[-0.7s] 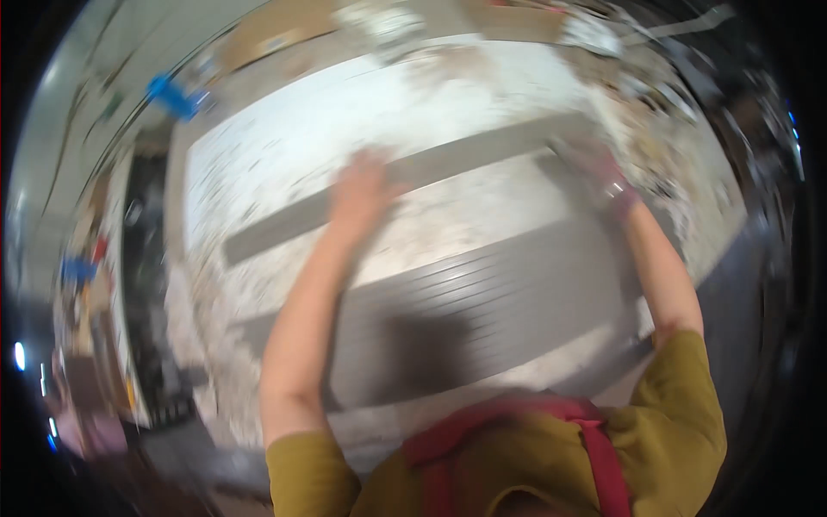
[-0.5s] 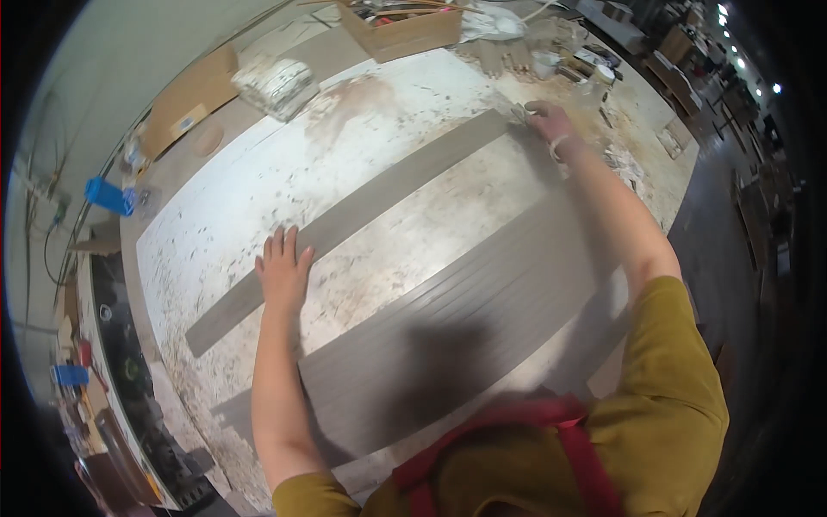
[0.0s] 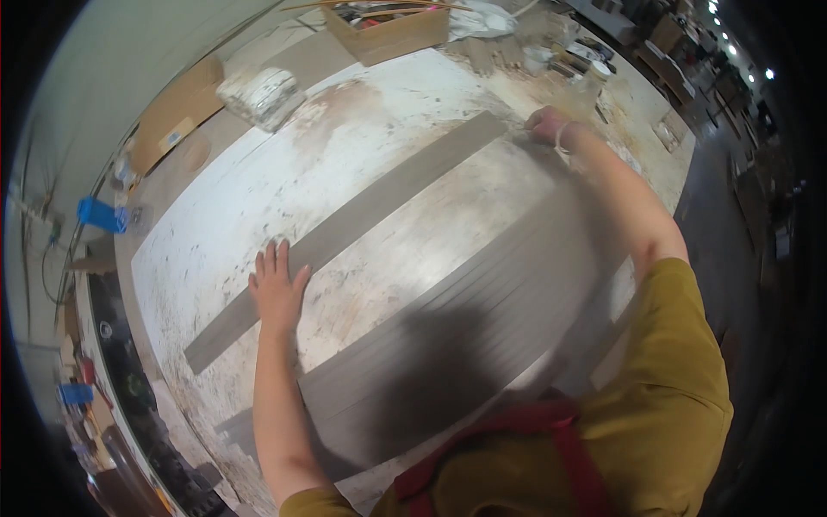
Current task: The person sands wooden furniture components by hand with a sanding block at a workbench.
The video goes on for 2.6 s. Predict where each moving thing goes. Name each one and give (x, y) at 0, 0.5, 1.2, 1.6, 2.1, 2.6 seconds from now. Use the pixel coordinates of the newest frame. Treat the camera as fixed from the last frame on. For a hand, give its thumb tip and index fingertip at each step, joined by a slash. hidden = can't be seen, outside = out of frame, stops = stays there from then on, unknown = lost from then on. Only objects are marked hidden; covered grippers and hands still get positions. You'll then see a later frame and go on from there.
small sanding block: (522, 131) (210, 365) (197, 376) (247, 257) (543, 130) (542, 144)
long gray-brown wooden slat: (341, 225) (305, 280) (282, 294) (302, 283) (366, 233) (366, 231)
left hand: (308, 270)/(285, 243) (309, 294)/(291, 261) (281, 288)/(272, 256) (304, 306)/(279, 283) (324, 280)/(306, 237) (331, 273)/(314, 239)
right hand: (533, 133)/(528, 129) (222, 357)/(211, 360) (204, 373)/(205, 376) (258, 250)/(240, 246) (550, 136)/(547, 127) (547, 151)/(542, 146)

